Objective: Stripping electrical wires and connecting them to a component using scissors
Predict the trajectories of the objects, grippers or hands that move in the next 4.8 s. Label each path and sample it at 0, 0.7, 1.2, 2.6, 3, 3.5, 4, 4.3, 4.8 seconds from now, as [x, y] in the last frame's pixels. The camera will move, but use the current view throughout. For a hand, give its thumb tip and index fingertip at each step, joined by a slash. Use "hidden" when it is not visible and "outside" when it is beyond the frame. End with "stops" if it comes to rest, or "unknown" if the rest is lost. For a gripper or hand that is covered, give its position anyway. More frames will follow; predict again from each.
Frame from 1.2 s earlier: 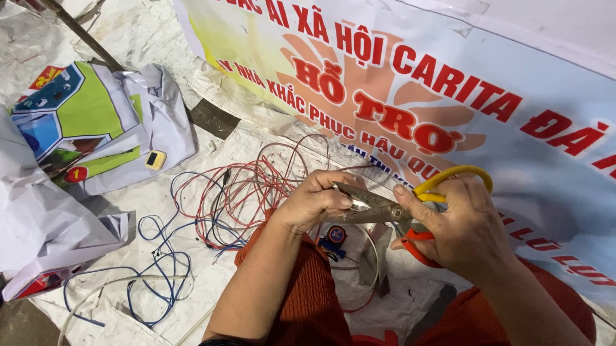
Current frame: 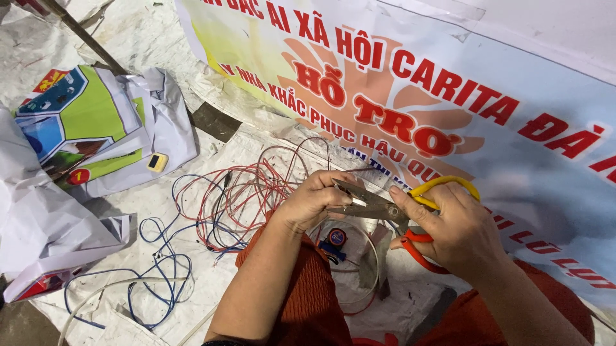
scissors with yellow and orange handles: [398, 211] [408, 192] [400, 194] [395, 192] [392, 193] [392, 206] [396, 193] stops
small white wired component with orange tip: [358, 202] [359, 168] [356, 168] [353, 164] [357, 165] [355, 162] [349, 160] [356, 166] [353, 158]
left hand: [345, 202]/[358, 186] [340, 173]/[337, 173] [351, 179]/[351, 183] [350, 176]/[353, 183] [358, 182]/[354, 186] [357, 184]/[354, 188] [349, 182]/[351, 185] [357, 188]/[359, 188] [359, 184]/[357, 190]
right hand: [389, 245]/[396, 193] [407, 206]/[407, 171] [401, 207]/[398, 174] [393, 212]/[392, 174] [385, 217]/[388, 176] [387, 226]/[386, 196] [378, 223]/[398, 167] [397, 210]/[400, 170] [386, 222]/[386, 177]

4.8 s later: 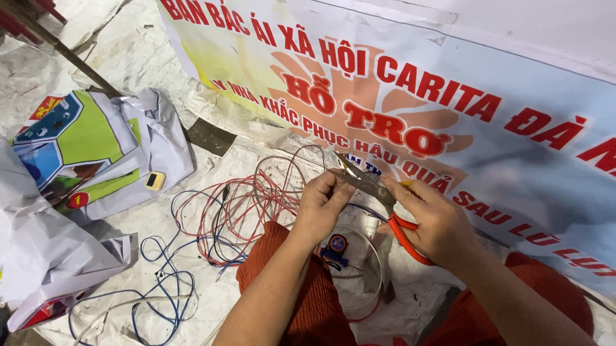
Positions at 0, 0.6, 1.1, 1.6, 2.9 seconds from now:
scissors with yellow and orange handles: [385, 196] [401, 199] [388, 192] [361, 230] [320, 219]
small white wired component with orange tip: [345, 162] [345, 166] [337, 159] [338, 162] [376, 191]
left hand: [352, 188]/[351, 193] [351, 185]/[348, 192] [343, 173]/[345, 178] [344, 174]/[346, 181] [378, 212]/[372, 219]
right hand: [380, 224]/[377, 180] [386, 225]/[393, 176] [389, 220]/[399, 167] [350, 259]/[367, 206] [395, 201]/[397, 211]

